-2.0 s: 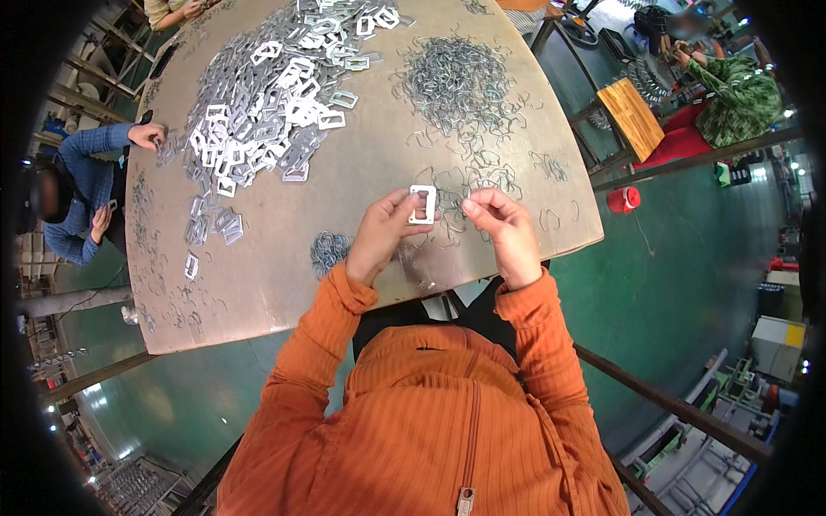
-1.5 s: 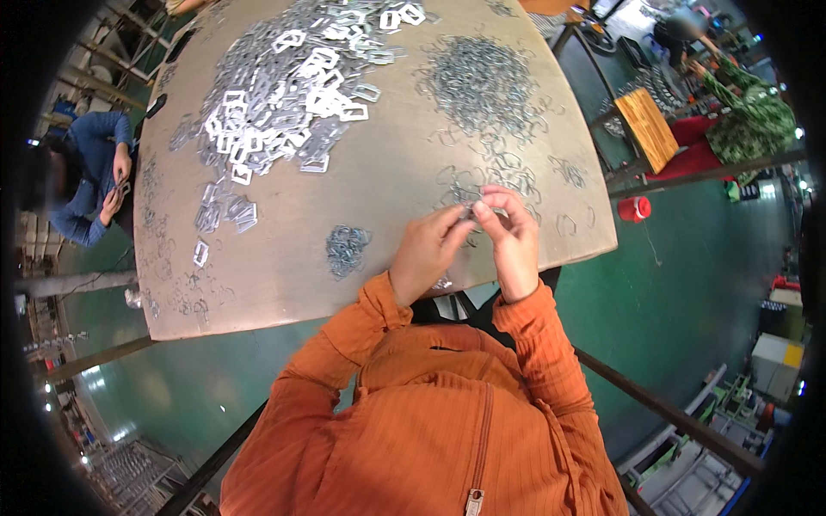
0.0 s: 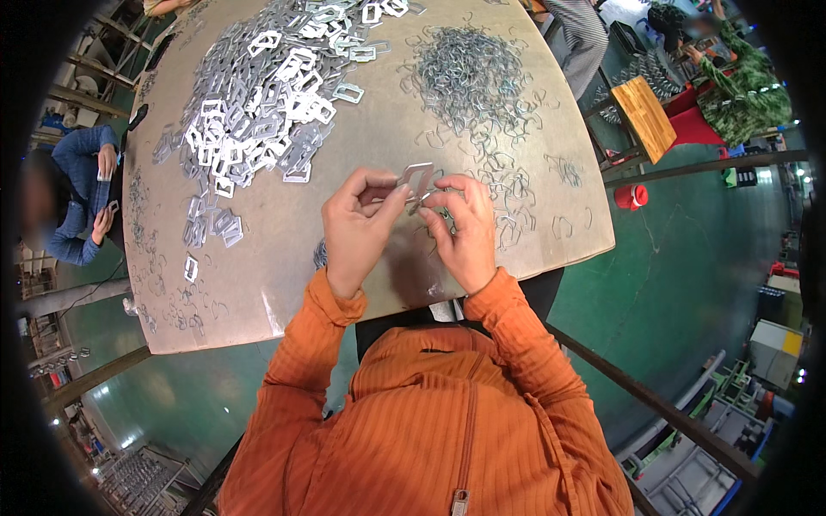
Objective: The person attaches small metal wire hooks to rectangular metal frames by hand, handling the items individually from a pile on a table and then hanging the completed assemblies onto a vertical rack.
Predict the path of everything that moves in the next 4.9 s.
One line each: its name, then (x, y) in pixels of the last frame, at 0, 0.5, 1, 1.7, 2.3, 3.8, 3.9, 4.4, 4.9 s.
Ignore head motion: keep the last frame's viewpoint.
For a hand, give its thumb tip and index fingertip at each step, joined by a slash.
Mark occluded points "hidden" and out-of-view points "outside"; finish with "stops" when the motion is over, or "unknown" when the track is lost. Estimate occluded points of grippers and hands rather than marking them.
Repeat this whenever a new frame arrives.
chain of metal frames and wire hooks: (419, 204) (350, 194) (374, 193) (417, 221) (477, 322) (473, 310) (470, 309) (470, 314) (487, 328)
rectangular metal frame: (416, 181) (339, 178) (369, 184) hidden hidden hidden hidden hidden hidden
left hand: (401, 190)/(394, 181) (327, 191)/(320, 179) (358, 203)/(354, 188) (375, 205)/(375, 191) (290, 148)/(286, 140) (463, 316)/(469, 308) (461, 314)/(466, 306) (466, 318)/(471, 310) (472, 328)/(473, 319)
right hand: (428, 212)/(434, 202) (427, 144)/(440, 140) (385, 173)/(395, 163) (454, 214)/(475, 217) (500, 328)/(516, 332) (497, 223)/(501, 217) (492, 201)/(493, 198) (497, 170)/(503, 162) (502, 330)/(514, 322)

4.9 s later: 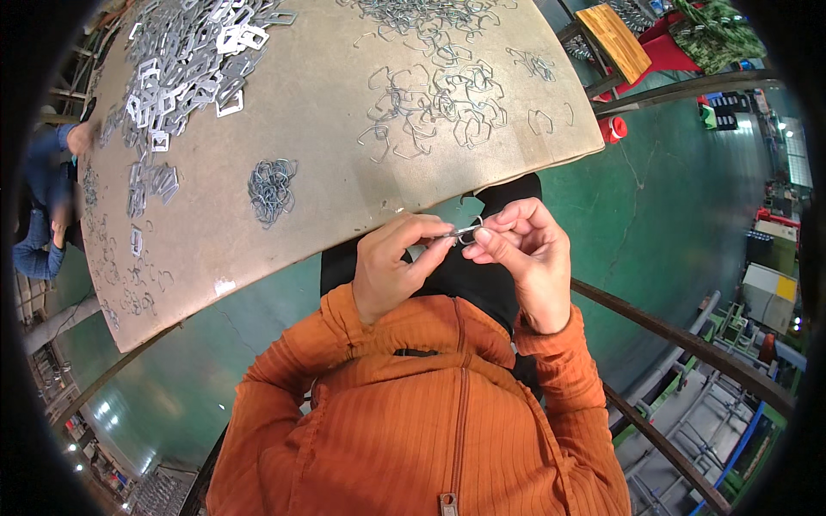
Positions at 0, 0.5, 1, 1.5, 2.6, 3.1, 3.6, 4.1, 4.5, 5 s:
chain of metal frames and wire hooks: (462, 235) (467, 236) (451, 234) (451, 234) (447, 223) (440, 230) (448, 225) (448, 234) (467, 233) (438, 240)
rectangular metal frame: hidden hidden hidden (422, 182) (452, 230) (448, 235) (448, 222) (444, 231) hidden hidden
left hand: (444, 241)/(442, 227) (444, 248)/(447, 228) (226, 92)/(232, 81) (410, 184)/(408, 155) (451, 234)/(459, 219) (441, 241)/(451, 223) (434, 234)/(431, 222) (444, 238)/(438, 226) (447, 247)/(447, 230) (222, 114)/(224, 104)
right hand: (483, 232)/(497, 220) (487, 245)/(508, 250) (480, 243)/(498, 251) (471, 244)/(487, 249) (471, 71)/(475, 69) (446, 53)/(449, 43) (486, 150)/(493, 134) (477, 227)/(490, 216) (487, 239)/(509, 239) (474, 251)/(490, 251)

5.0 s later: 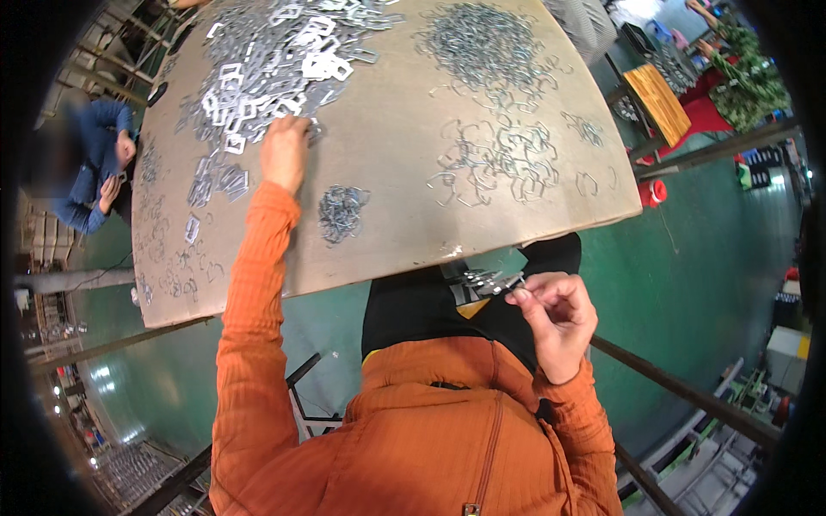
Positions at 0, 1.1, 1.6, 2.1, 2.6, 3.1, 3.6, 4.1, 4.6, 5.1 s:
chain of metal frames and wire hooks: (493, 281) (512, 265) (502, 270) (510, 274) (511, 287) (496, 278) (513, 269) (526, 260) (511, 262) (502, 260)
rectangular metal frame: (314, 132) (314, 132) (314, 132) (314, 132) (314, 132) (321, 139) (525, 237) (529, 256) (516, 263) (512, 261)
left hand: (304, 132)/(308, 123) (497, 272)/(497, 258) (493, 274)/(494, 260) (495, 280)/(496, 269) (404, 188)/(405, 176) (312, 140)/(310, 131) (511, 246)/(515, 207) (511, 268)/(524, 248) (506, 273)/(522, 255) (500, 274)/(515, 255)
right hand: (523, 295)/(537, 296) (550, 186)/(552, 186) (519, 122)/(524, 118) (537, 278)/(550, 266) (547, 301)/(566, 308) (530, 295)/(549, 299) (532, 286)/(545, 287) (563, 250)/(570, 246) (521, 115)/(521, 114) (502, 103)/(505, 101)

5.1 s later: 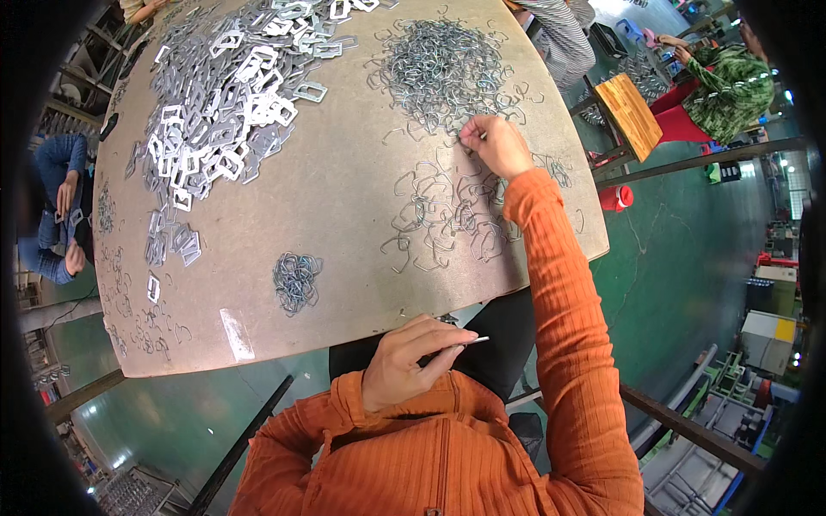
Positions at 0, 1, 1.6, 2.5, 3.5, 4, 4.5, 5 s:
chain of metal frames and wire hooks: (458, 338) (460, 349) (458, 355) (467, 364) (451, 355) (462, 358) (469, 359) (482, 349)
rectangular metal frame: (467, 342) (462, 352) (457, 361) (467, 374) hidden hidden hidden hidden
rectangular metal frame: hidden hidden hidden hidden hidden (357, 247) (472, 334) (485, 342)
left hand: (456, 349)/(470, 335) (452, 357)/(467, 344) (450, 359)/(464, 347) (449, 360)/(452, 353) (264, 165)/(251, 161) (344, 253)/(341, 243) (461, 343)/(453, 325) (466, 352)/(467, 342)
right hand: (461, 140)/(465, 136) (443, 135)/(449, 128) (460, 125)/(461, 128) (487, 368)/(481, 364) (490, 371)/(492, 370) (481, 365)/(480, 365) (479, 360)/(482, 360) (499, 345)/(503, 333)

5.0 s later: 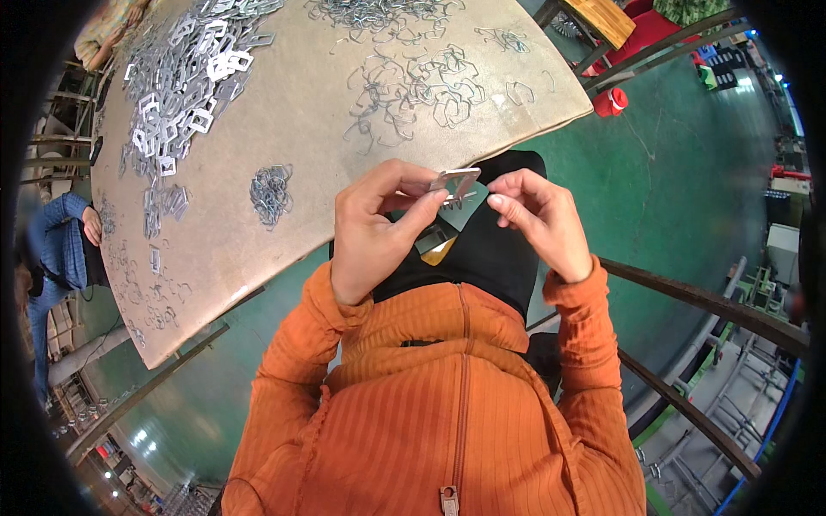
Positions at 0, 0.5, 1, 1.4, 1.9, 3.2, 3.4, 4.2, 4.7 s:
chain of metal frames and wire hooks: (454, 190) (487, 235) (495, 329) (483, 276) (465, 217) (499, 366) (524, 321) (483, 223) (454, 206)
rectangular metal frame: (454, 181) (520, 137) (578, 207) (542, 192) (465, 216) (691, 216) (710, 150) (487, 221) (465, 216)
left hand: (436, 198)/(434, 184) (470, 157)/(461, 110) (542, 190)/(494, 77) (489, 211)/(485, 168) (441, 226)/(444, 214) unknown
right hand: (487, 205)/(490, 193) (451, 229)/(447, 197) (454, 231)/(453, 196) (455, 226)/(455, 209) (517, 223)/(511, 200) (457, 220)/(462, 187) (474, 219)/(474, 191) (531, 157)/(528, 144) (474, 70)/(474, 68)

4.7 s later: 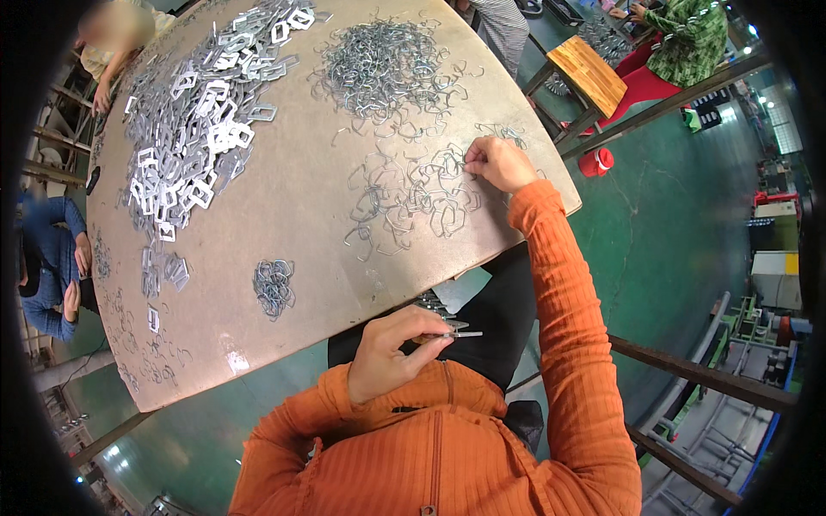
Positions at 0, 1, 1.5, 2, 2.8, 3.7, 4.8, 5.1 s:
chain of metal frames and wire hooks: (447, 326) (454, 322) (472, 333) (462, 319) (478, 328) (666, 508) outside outside
rectangular metal frame: (456, 335) (459, 321) (475, 333) (462, 319) (481, 326) hidden hidden hidden
small wire hook: hidden hidden hidden (499, 175) (515, 312) hidden hidden hidden
left hand: (443, 340)/(445, 328) (448, 331)/(449, 320) (461, 342)/(461, 331) (462, 323)/(461, 312) (474, 327)/(477, 318) (473, 289)/(492, 240) (534, 330)/(554, 295) (523, 326)/(541, 289)
right hand: (470, 164)/(470, 160) (488, 165)/(486, 160) (436, 135)/(439, 130) (507, 172)/(512, 155) (528, 316)/(539, 311) unknown

